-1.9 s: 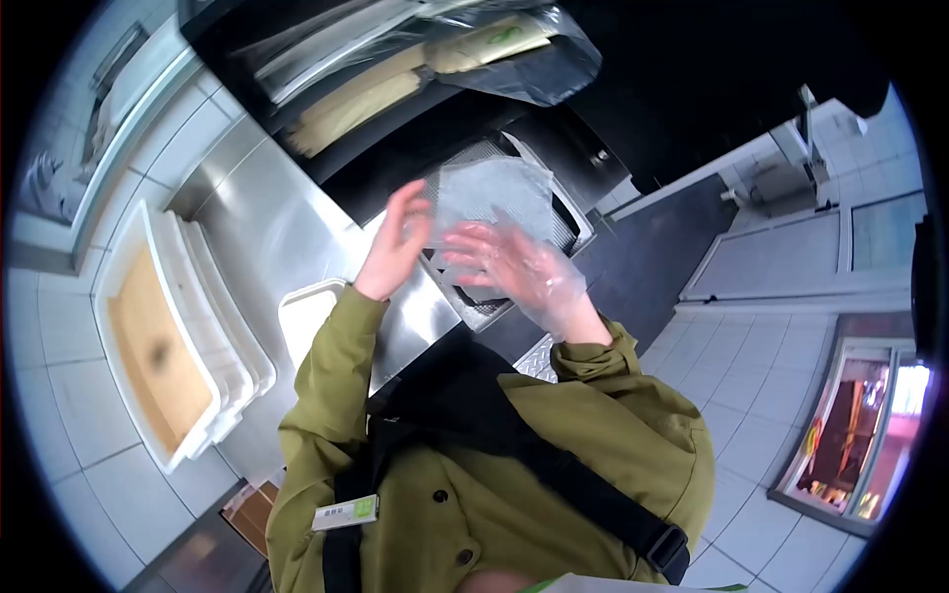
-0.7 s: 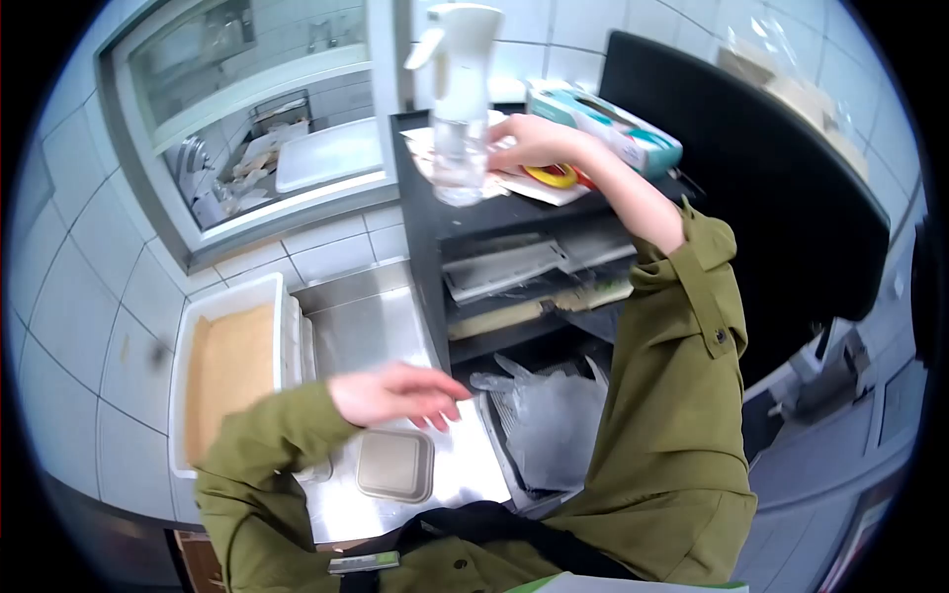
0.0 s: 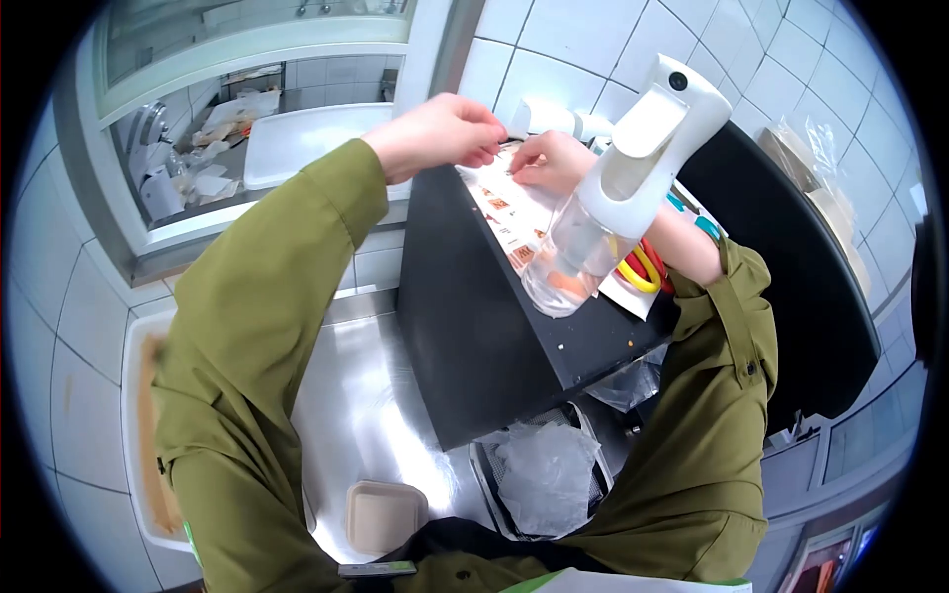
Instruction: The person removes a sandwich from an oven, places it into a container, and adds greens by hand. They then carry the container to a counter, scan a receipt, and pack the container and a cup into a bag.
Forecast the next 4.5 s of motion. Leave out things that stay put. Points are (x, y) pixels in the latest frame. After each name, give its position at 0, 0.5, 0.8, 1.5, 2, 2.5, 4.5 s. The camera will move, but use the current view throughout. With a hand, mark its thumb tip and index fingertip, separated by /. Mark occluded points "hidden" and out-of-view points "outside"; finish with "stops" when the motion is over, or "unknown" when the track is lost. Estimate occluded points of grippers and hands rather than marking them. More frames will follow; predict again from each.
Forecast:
white Naisnow sandwich label sheet: (501, 190) (498, 182) (530, 137) (518, 106) (526, 162) (627, 210) hidden
Naisnow sticker with red burger picture: hidden hidden hidden hidden hidden (621, 207) (429, 541)
left hand: (504, 130)/(503, 142) (461, 139)/(463, 145) (490, 197)/(461, 168) (509, 131)/(511, 116) (498, 144)/(499, 113) (577, 208)/(564, 201) (379, 517)/(375, 479)
right hand: (520, 181)/(518, 172) (501, 179)/(501, 167) (534, 158)/(523, 129) (543, 82)/(553, 46) (588, 250)/(585, 219) (630, 205)/(628, 214) (424, 523)/(422, 518)

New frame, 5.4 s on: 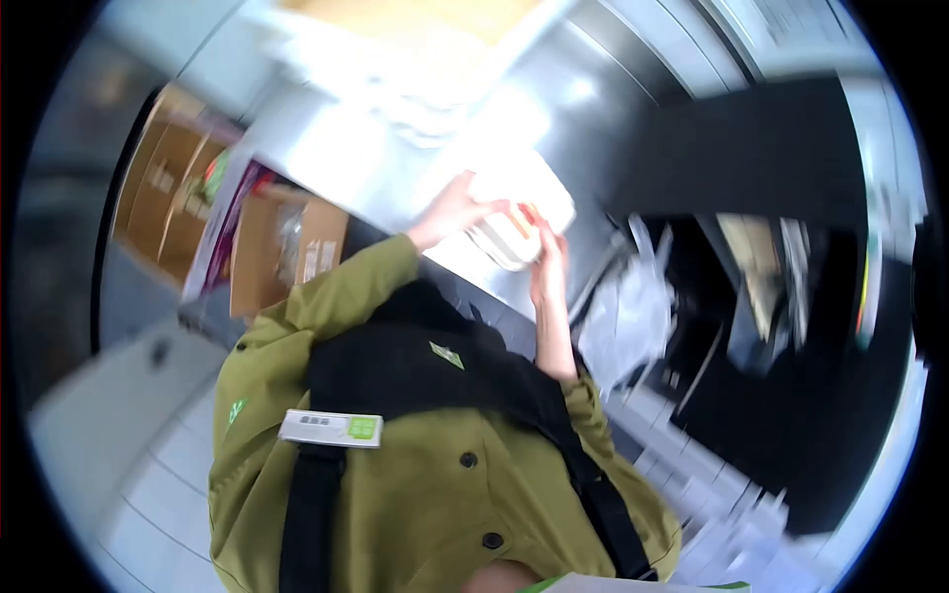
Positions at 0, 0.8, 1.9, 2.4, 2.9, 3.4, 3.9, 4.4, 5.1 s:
beige clamshell food container: (519, 208) (153, 445) hidden (57, 432) (72, 471) (107, 530) (133, 569) outside outside
Naisnow sticker with red burger picture: (519, 212) (156, 454) hidden (58, 436) (73, 475) (108, 533) (134, 570) outside outside
left hand: (508, 203)/(493, 174) (155, 468)/(150, 452) unknown
right hand: (549, 226)/(546, 225) (140, 384)/(154, 389) unknown

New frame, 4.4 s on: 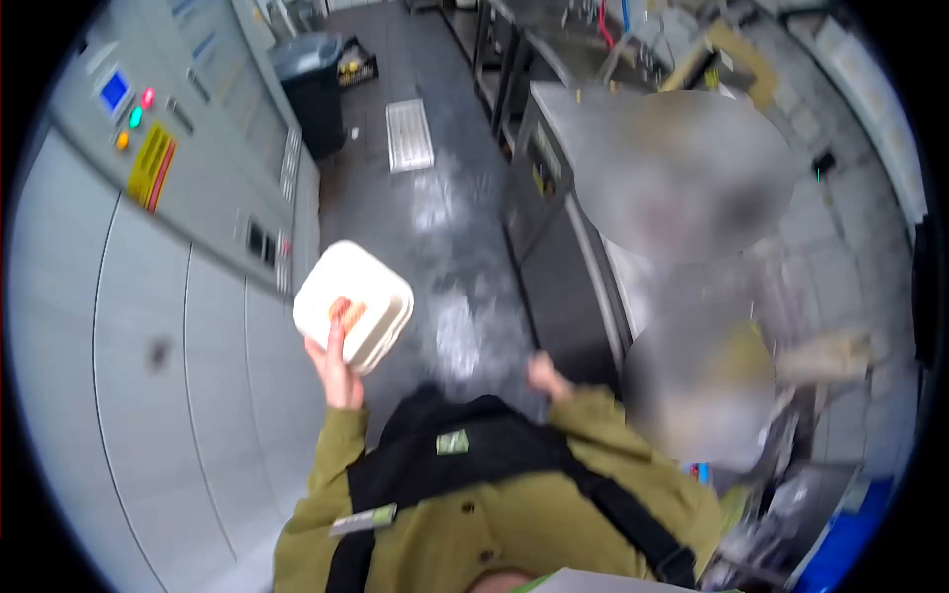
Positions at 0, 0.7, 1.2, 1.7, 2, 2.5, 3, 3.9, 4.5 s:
beige clamshell food container: (353, 305) (381, 5) outside outside outside outside outside (180, 33) (136, 78)
Naisnow sticker with red burger picture: (344, 308) (374, 7) outside outside outside outside outside (181, 32) (136, 76)
left hand: (337, 323)/(321, 310) (368, 13)/(363, 19) outside outside outside outside outside (183, 33)/(182, 36) (138, 77)/(137, 82)
right hand: (520, 359)/(524, 359) (460, 54)/(462, 58) (453, 41)/(455, 45) outside outside outside (281, 2)/(281, 2) (175, 62)/(177, 63) (134, 98)/(134, 100)

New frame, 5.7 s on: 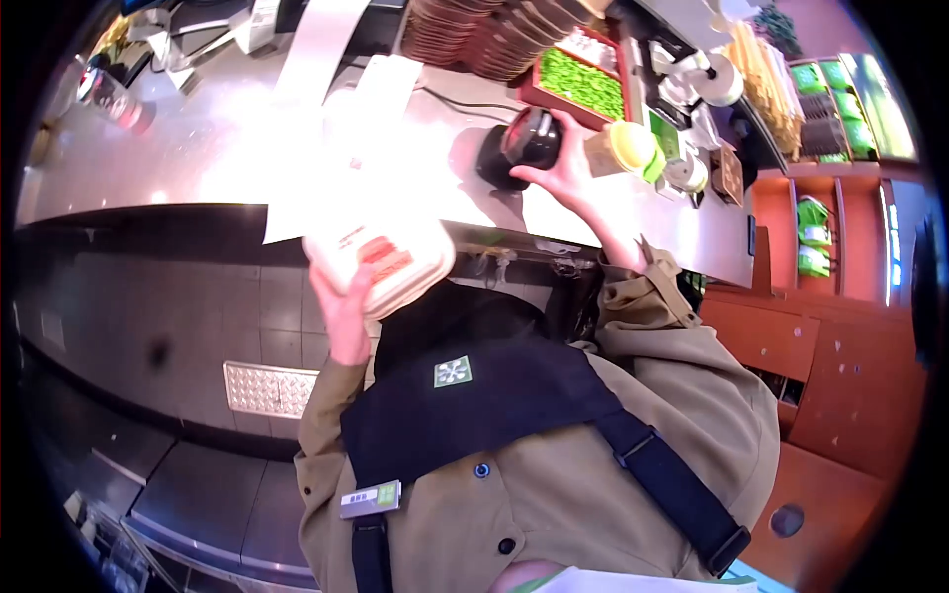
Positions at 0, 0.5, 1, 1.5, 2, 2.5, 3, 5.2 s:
beige clamshell food container: (383, 252) (368, 247) (268, 265) (318, 263) (477, 177) stops
Naisnow sticker with red burger picture: (375, 252) (345, 240) (246, 282) (308, 274) (487, 174) stops
black barcode scanner: (523, 145) (513, 85) (356, 148) (472, 76) (513, 90) stops
left hand: (366, 268)/(328, 243) (330, 251)/(313, 226) (241, 302)/(229, 286) (294, 291)/(264, 267) (481, 176)/(442, 150) (214, 176)/(206, 160) (168, 163)/(153, 157) (270, 454)/(255, 438)
right hand: (516, 173)/(557, 111) (511, 113)/(512, 35) (365, 183)/(332, 140) (463, 89)/(476, 24) (528, 117)/(541, 52) outside outside (421, 331)/(414, 328)

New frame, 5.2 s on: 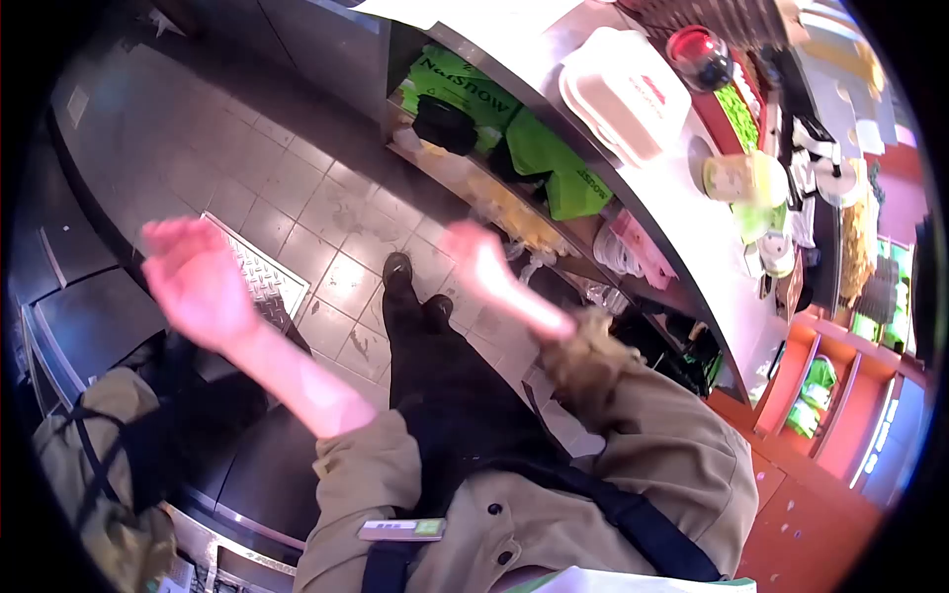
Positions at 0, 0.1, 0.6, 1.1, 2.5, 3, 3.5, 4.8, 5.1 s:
green insulated bag with black handles: (460, 92) (460, 92) (460, 92) (364, 206) (344, 286) (309, 166) (434, 249) (500, 261) (524, 264)
brown pulp two-cup carrier: hidden hidden hidden hidden hidden hidden hidden (588, 348) (643, 379)
left hand: (149, 272)/(145, 231) (165, 277)/(158, 221) (388, 96)/(417, 106) (290, 197)/(302, 180) (289, 292)/(271, 213) (300, 294)/(342, 245) (391, 261)/(431, 194) (588, 391)/(611, 363) (621, 471)/(642, 454)
right hand: (447, 254)/(441, 247) (491, 144)/(492, 123) (488, 109)/(492, 96) (475, 148)/(488, 106) (375, 246)/(333, 222) unknown

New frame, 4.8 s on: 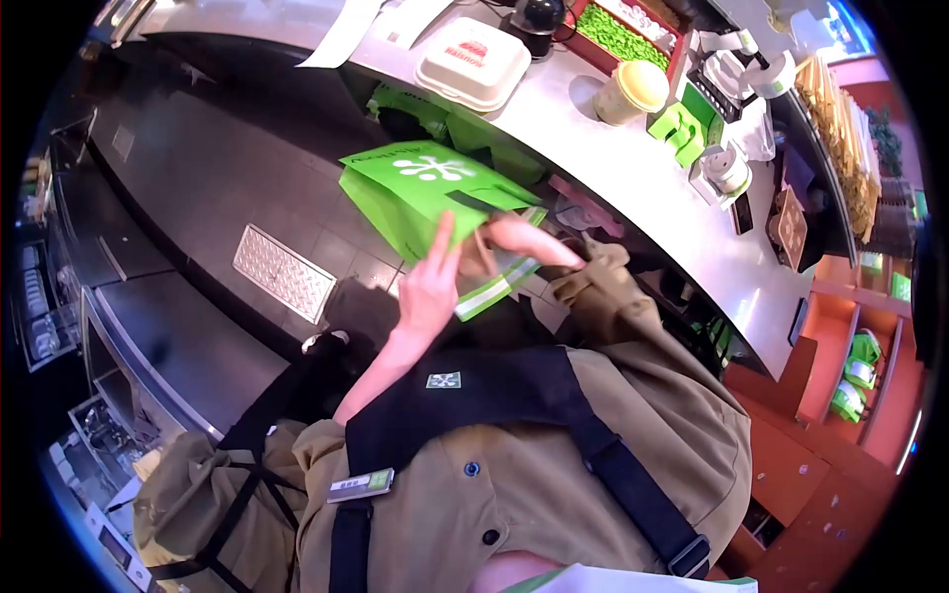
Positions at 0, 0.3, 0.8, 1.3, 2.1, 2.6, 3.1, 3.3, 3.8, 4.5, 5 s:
green insulated bag with black handles: (434, 212) (441, 224) (527, 279) (523, 142) (684, 119) (622, 130) (524, 150) (540, 225) (498, 208) (264, 152) (637, 61)
brown pulp two-cup carrier: (477, 255) (490, 255) (539, 257) (579, 98) (704, 65) (623, 57) (717, 175) (732, 201) (750, 241) (775, 242) (775, 242)
drink cup with yellow lid: (632, 92) (632, 92) (632, 92) (632, 91) (698, 79) (626, 87) (626, 87) (626, 87) (626, 87) (626, 87) hidden
left hand: (443, 267)/(454, 239) (462, 331)/(476, 312) (378, 279)/(415, 193) (382, 175)/(366, 59) (574, 38)/(581, 1) (472, 116)/(514, 48) (556, 175)/(610, 152) (509, 197)/(559, 178) (421, 195)/(457, 176) (167, 157)/(203, 102) outside
right hand: (470, 232)/(460, 213) (442, 213)/(444, 199) (728, 201)/(694, 210) (656, 68)/(635, 74) (752, 56)/(722, 59) (667, 62)/(656, 69) (557, 198)/(559, 199) (504, 211)/(508, 211) (763, 250)/(752, 259) (481, 43)/(484, 54) unknown

